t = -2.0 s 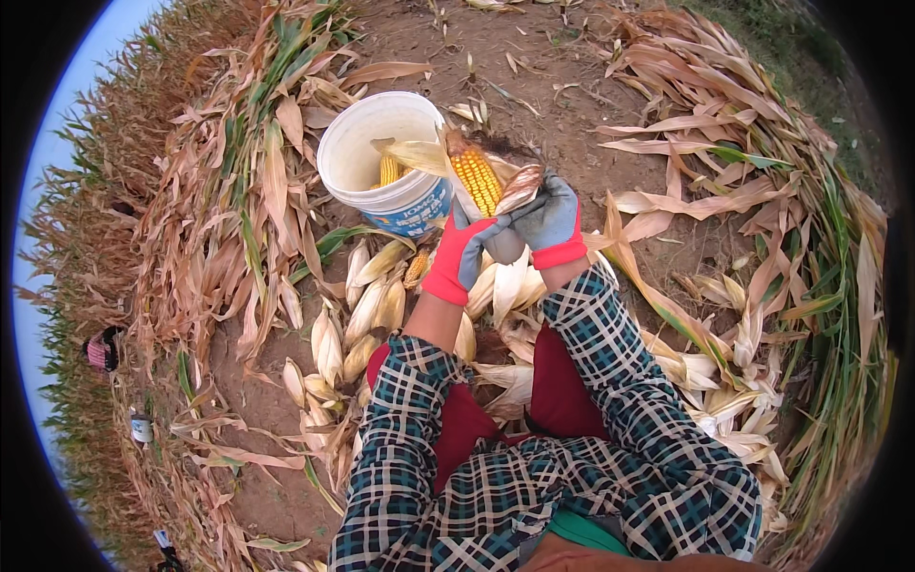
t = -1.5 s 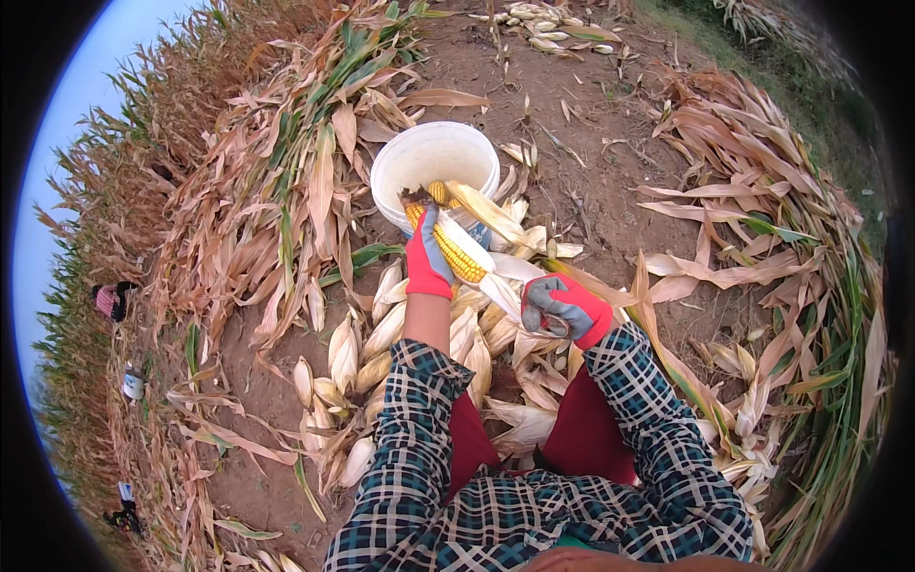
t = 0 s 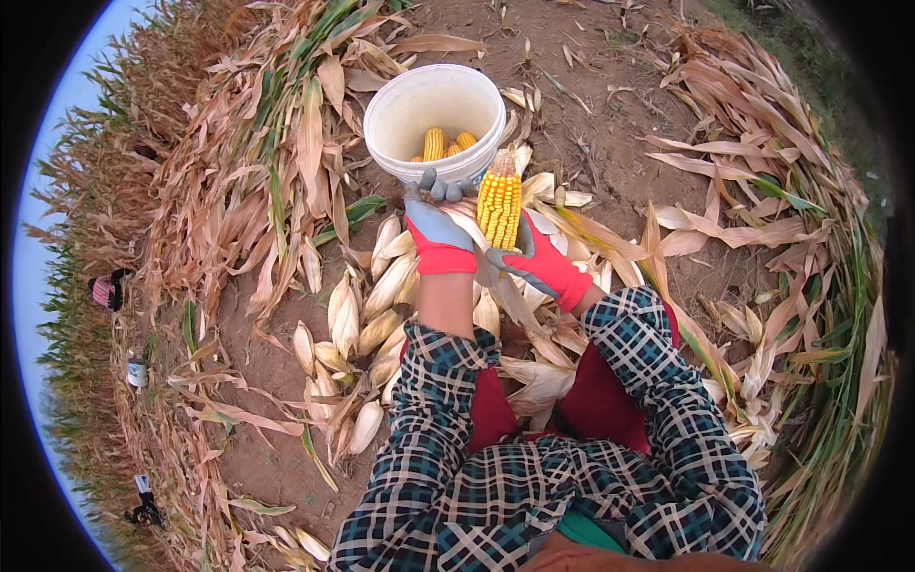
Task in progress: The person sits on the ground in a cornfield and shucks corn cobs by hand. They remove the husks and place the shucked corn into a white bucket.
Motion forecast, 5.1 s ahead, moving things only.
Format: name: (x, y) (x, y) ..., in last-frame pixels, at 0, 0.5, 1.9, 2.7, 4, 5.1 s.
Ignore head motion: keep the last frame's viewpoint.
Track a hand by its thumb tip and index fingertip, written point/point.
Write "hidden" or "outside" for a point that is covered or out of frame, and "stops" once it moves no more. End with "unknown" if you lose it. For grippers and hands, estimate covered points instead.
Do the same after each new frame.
corn cob: (499, 207) (642, 182) (469, 181) (468, 211) hidden hidden
corn husk: hidden (560, 251) (541, 299) (511, 295) (679, 234) (679, 234)
left hand: (415, 179)/(427, 176) (466, 182)/(488, 226) (490, 185)/(470, 166) (443, 179)/(465, 181) (418, 188)/(463, 180) (470, 187)/(495, 189)
right hand: (490, 258)/(496, 203) (677, 163)/(652, 159) (495, 267)/(479, 224) (502, 289)/(492, 264) (579, 314)/(604, 303) (594, 303)/(598, 293)

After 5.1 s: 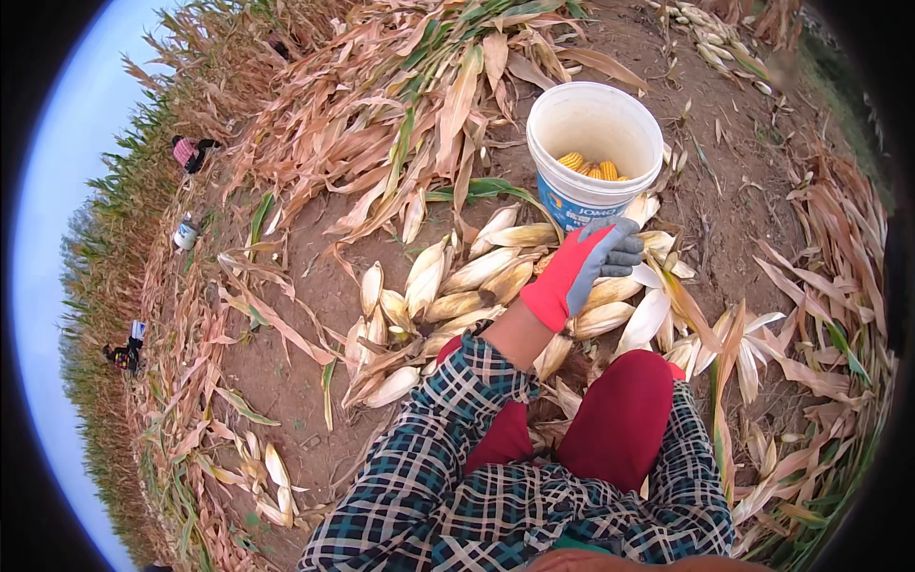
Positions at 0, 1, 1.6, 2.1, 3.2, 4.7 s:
corn cob: hidden (683, 201) (728, 275) (708, 259) (657, 256) (626, 248)
left hand: (622, 221)/(637, 231) (679, 274)/(681, 288) (680, 352)/(688, 319) (657, 294)/(658, 229) (652, 211)/(656, 204) (599, 173)/(621, 176)
right hand: (649, 372)/(656, 365) (733, 266)/(721, 222) (770, 265)/(752, 241) (778, 257)/(767, 242) (728, 239)/(713, 229) (621, 344)/(624, 282)

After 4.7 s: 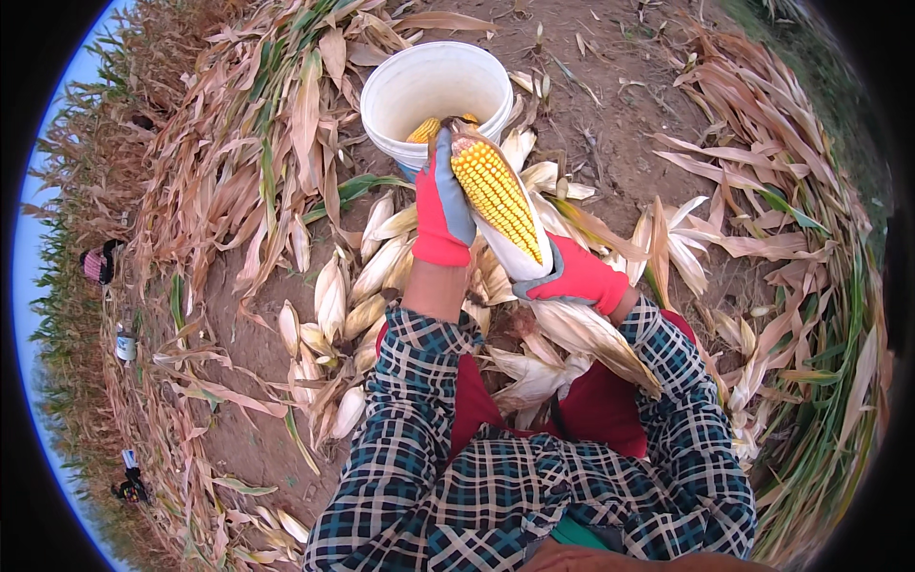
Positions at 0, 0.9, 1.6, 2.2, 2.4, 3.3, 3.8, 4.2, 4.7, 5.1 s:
corn cob: (497, 200) (510, 204) (617, 187) (579, 199) (558, 204) (500, 244) (581, 196) (475, 62) (442, 119) (442, 119)
corn husk: hidden hidden (561, 245) (542, 317) (532, 331) (524, 354) (537, 371) (515, 359) (484, 232) (507, 293)
brown corn silk tuft: hidden hidden hidden hidden hidden hidden hidden hidden (493, 292) (652, 270)
left hand: (441, 136)/(469, 129) (434, 153)/(453, 143) (525, 196)/(545, 270) (590, 270)/(576, 227) (586, 282)/(584, 257) (569, 311)/(570, 304) (588, 337)/(589, 315) (561, 312)/(559, 283) (515, 215)/(488, 165) (510, 259)/(495, 211)
right hand: (527, 299)/(511, 234) (497, 291)/(494, 254) (659, 148)/(633, 151) (654, 155)/(628, 149) (622, 162)/(601, 153) (520, 282)/(507, 211) (612, 160)/(593, 162) (565, 91)/(519, 87) (508, 257)/(498, 204) (668, 251)/(662, 245)

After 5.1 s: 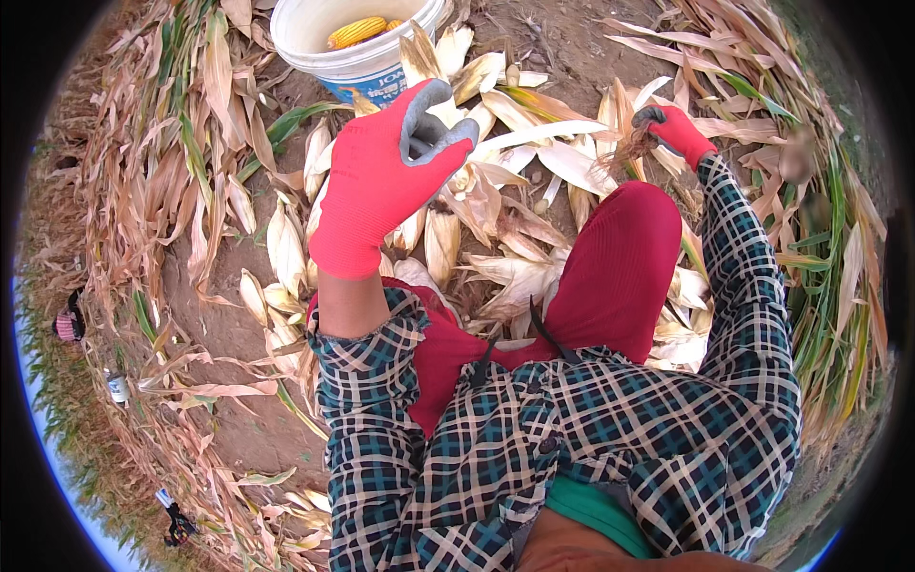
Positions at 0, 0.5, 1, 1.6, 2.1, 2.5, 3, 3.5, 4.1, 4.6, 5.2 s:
corn cob: hidden (472, 150) (472, 150) (485, 150) (764, 33) (644, 27) (770, 39) (712, 16) (736, 55) (604, 28) (388, 54)
corn husk: (472, 193) (468, 237) stops
brown corn silk tuft: (629, 147) (592, 169) (557, 190) (557, 190) hidden hidden hidden hidden hidden hidden hidden
left hand: (472, 144)/(440, 94) (373, 136)/(336, 95) (388, 185)/(351, 127) (445, 172)/(411, 117) (468, 66)/(551, 117) (488, 86)/(521, 87) (562, 157)/(555, 127) (525, 137)/(483, 75) (541, 123)/(498, 63) (467, 36)/(438, 24) (335, 32)/(339, 45)
right hand: (642, 127)/(632, 121) (498, 126)/(491, 103) (514, 161)/(532, 161) (488, 137)/(496, 109) (524, 99)/(508, 24) (580, 129)/(525, 99) (590, 30)/(551, 28) (567, 41)/(544, 33) (567, 26)/(548, 19) (531, 37)/(517, 38) (608, 33)/(603, 33)

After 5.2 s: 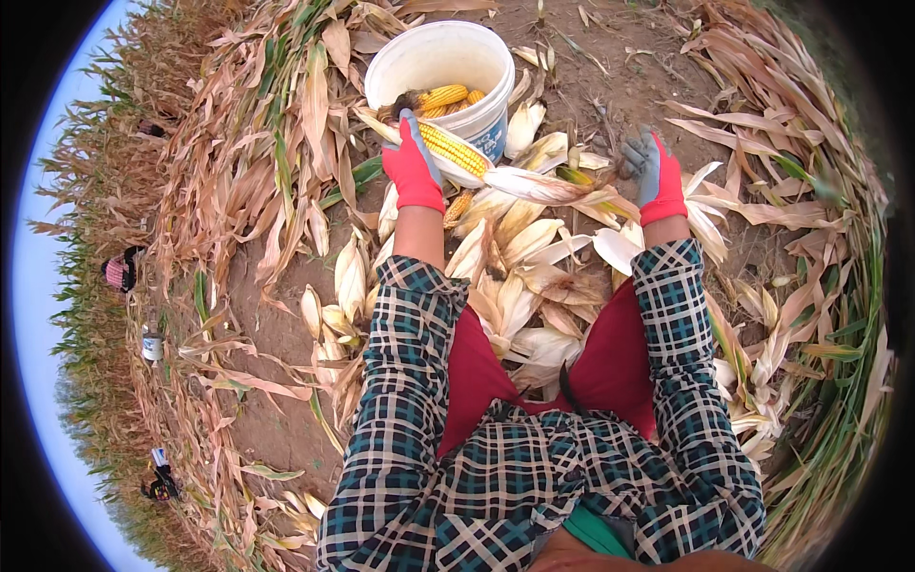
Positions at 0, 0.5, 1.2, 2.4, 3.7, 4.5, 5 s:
corn cob: (445, 149) (512, 164) (537, 161) (512, 192) (461, 73) hidden hidden
corn cob: hidden hidden hidden hidden hidden (519, 248) (533, 261)
corn husk: hidden hidden hidden (557, 270) (600, 223) (645, 217) (645, 217)
left hand: (413, 111)/(417, 120) (501, 137)/(500, 147) (447, 134)/(476, 175) (547, 169)/(542, 153) (416, 108)/(378, 95) (347, 116)/(363, 102) (335, 122)/(364, 99)
right hand: (639, 127)/(637, 125) (518, 207)/(531, 156) (546, 188)/(529, 157) (534, 228)/(541, 171) (578, 175)/(583, 158) (541, 245)/(539, 217) (567, 271)/(569, 248)

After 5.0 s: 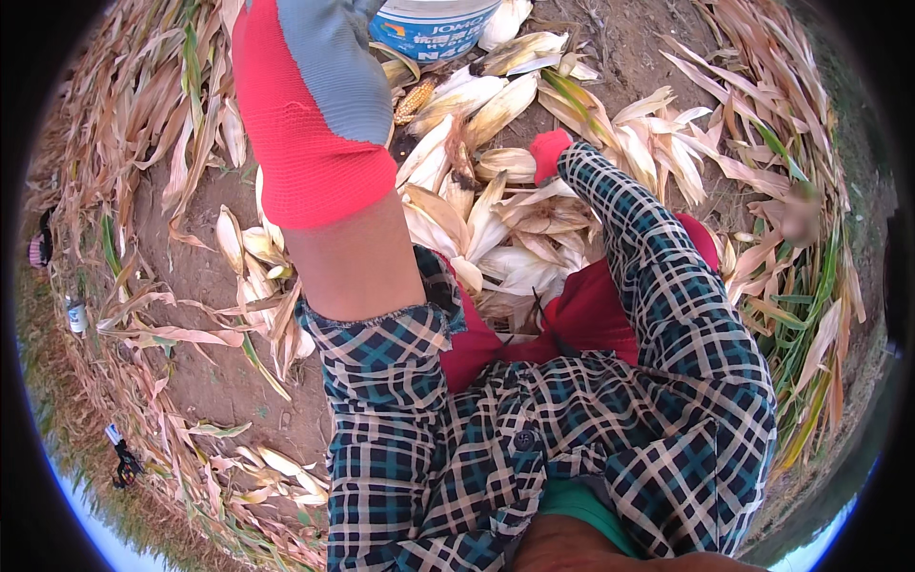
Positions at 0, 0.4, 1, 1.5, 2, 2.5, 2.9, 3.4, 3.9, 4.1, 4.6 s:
corn cob: (506, 166) (595, 66) (600, 62) (634, 68) (617, 68) (647, 65) (589, 46) outside (510, 22) (485, 50) (518, 87)
left hand: outside outside (607, 127)/(580, 62) (576, 117)/(574, 28) (560, 112)/(563, 26) (633, 60)/outside outside outside outside outside outside
right hand: (545, 183)/(548, 157) (608, 97)/(602, 84) (694, 85)/(666, 60) (698, 71)/(677, 63) (679, 70)/(666, 68) (685, 64)/(686, 51) (689, 76)/(654, 36) (551, 155)/(555, 161) (508, 133)/(555, 63) (503, 155)/(541, 83) (540, 222)/(520, 134)

